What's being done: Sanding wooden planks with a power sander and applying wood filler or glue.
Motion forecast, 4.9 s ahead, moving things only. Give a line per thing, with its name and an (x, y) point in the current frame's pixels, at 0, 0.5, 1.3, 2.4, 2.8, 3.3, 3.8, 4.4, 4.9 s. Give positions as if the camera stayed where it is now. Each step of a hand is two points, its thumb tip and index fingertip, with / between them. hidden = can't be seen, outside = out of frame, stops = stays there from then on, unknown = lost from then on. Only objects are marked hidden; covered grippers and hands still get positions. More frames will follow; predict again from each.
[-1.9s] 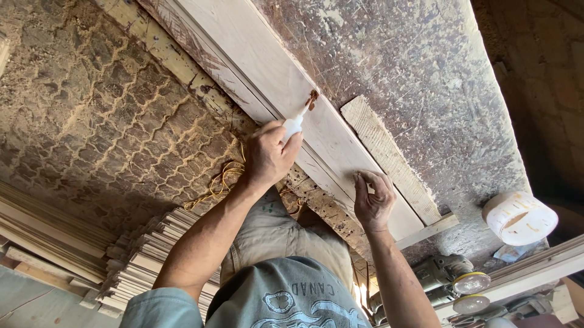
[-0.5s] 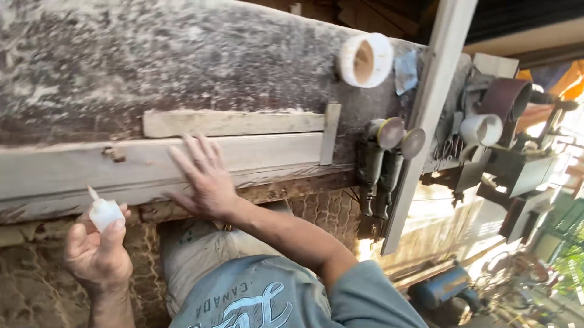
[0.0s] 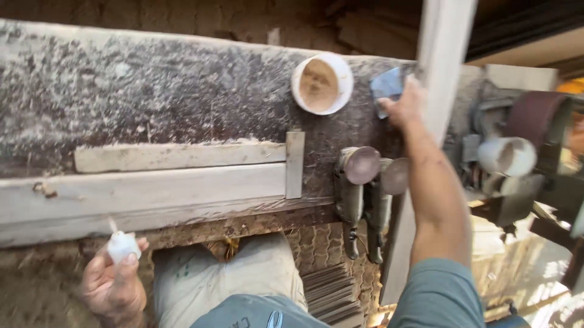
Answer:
small white glue bottle: (122, 247) (67, 239) outside (15, 209) (3, 201) (13, 201) (6, 208) (21, 215) (8, 213)
blue sandpaper piece: (388, 88) (277, 120) (8, 196) (190, 194) stops
left hand: (126, 264)/(108, 254) (81, 247)/(53, 249) outside (9, 219)/(2, 228) outside (8, 210)/(9, 206) (6, 216)/outside (21, 223)/(7, 232) (14, 222)/outside

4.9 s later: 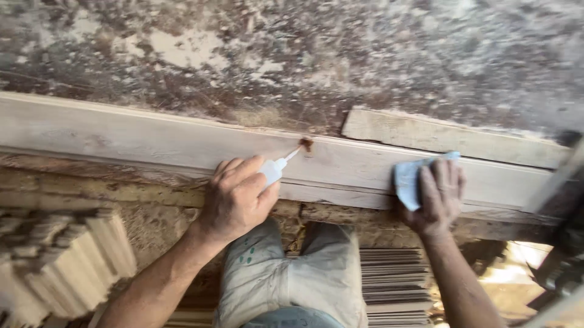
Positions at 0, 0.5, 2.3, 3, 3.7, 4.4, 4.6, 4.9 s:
small white glue bottle: (272, 170) (285, 187) (248, 197) (178, 152) (168, 140) (256, 176) (283, 176) (285, 173)
blue sandpaper piece: (420, 180) (417, 176) (417, 176) (420, 187) (330, 171) (327, 169) (410, 168) (409, 170)
left hand: (277, 182)/(264, 188) (292, 199)/(279, 183) (262, 210)/(229, 211) (194, 163)/(152, 165) (186, 148)/(136, 153) (261, 183)/(254, 185) (292, 181)/(281, 194) (295, 178)/(282, 194)
right hand: (402, 189)/(420, 167) outside (431, 164)/(427, 162) (418, 192)/(419, 170) (329, 175)/(326, 150) (341, 180)/(327, 153) (400, 185)/(410, 153) (400, 182)/(412, 152)

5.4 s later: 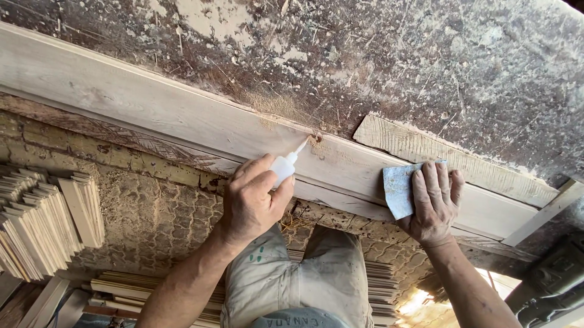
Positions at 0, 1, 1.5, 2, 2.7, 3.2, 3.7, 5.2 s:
small white glue bottle: (283, 167) (255, 168) (115, 143) (129, 126) (153, 195) (96, 179) (89, 156) (87, 136)
blue sandpaper piece: (407, 189) (413, 184) (367, 190) (368, 192) (368, 192) (368, 192) (368, 192) (186, 156)
left hand: (291, 175)/(278, 190) (257, 175)/(252, 184) (130, 150)/(117, 160) (139, 139)/(134, 145) (167, 196)/(154, 189) (110, 182)/(102, 177) (102, 162)/(88, 151) (93, 145)/(80, 155)
right hand: (397, 200)/(414, 171) (402, 194)/(416, 171) (356, 202)/(367, 185) (439, 227)/(476, 213) outside (354, 145)/(357, 142) (280, 183)/(310, 159) (199, 158)/(186, 134)

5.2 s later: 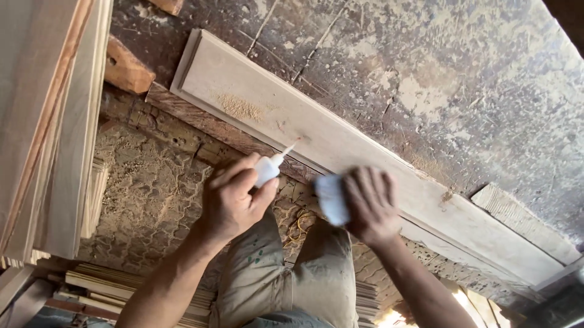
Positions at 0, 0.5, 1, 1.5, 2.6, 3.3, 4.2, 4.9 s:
small white glue bottle: (266, 169) (274, 171) (234, 172) (173, 188) (250, 160) (274, 171) (209, 134) (189, 154)
blue sandpaper piece: (338, 198) (387, 211) (347, 198) (286, 167) (362, 194) (363, 194) (357, 193) (367, 186)
left hand: (272, 179)/(256, 186) (281, 180)/(263, 190) (240, 181)/(236, 182) (185, 202)/(159, 200) (256, 165)/(242, 176) (279, 180)/(263, 189) (219, 144)/(217, 145) (190, 172)/(180, 164)
right hand: (350, 202)/(341, 178) (381, 216)/(390, 193) (347, 205)/(354, 184) (299, 179)/(288, 149) (355, 208)/(365, 182) (355, 210)/(367, 182) (356, 203)/(356, 179) (360, 207)/(362, 171)

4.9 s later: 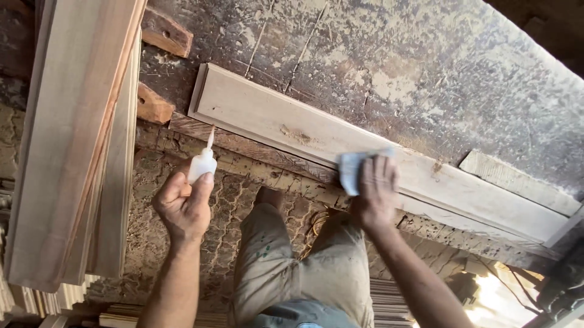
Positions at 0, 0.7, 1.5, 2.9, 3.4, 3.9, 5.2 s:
small white glue bottle: (202, 166) (310, 175) (519, 263) (524, 239) outside outside outside
blue sandpaper piece: (359, 170) (405, 176) (503, 273) outside outside stops
olive-green power disc sander: hidden outside outside outside outside (569, 254) (501, 278)
left hand: (205, 180)/(196, 174) (325, 199)/(328, 196) (561, 295)/(572, 275) (561, 256)/(554, 258) outside outside (477, 325)/(472, 313)
right hand: (357, 190)/(351, 158) (412, 196)/(428, 176) (530, 294)/(532, 287) outside outside (559, 252)/outside (534, 302)/(510, 269)

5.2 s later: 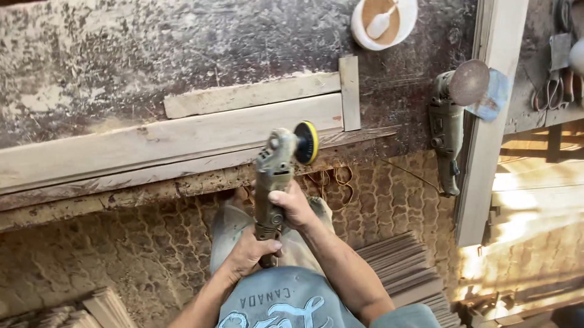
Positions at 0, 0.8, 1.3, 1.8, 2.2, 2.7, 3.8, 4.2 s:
olive-green power disc sander: (273, 187) (326, 157) (311, 161) (257, 174) (314, 147) (121, 180) (229, 167) (113, 187)
left hand: (276, 245)/(278, 236) (310, 203)/(308, 210) (301, 204)/(300, 226) (259, 220)/(270, 237) (301, 192)/(293, 201) (132, 227)/(158, 250) (216, 217)/(216, 228) (113, 240)/(129, 253)
right hand: (271, 195)/(262, 175) (308, 166)/(313, 156) (297, 171)/(304, 158) (245, 190)/(255, 169) (297, 160)/(303, 147) (102, 206)/(118, 183) (202, 183)/(212, 170) (98, 210)/(109, 193)

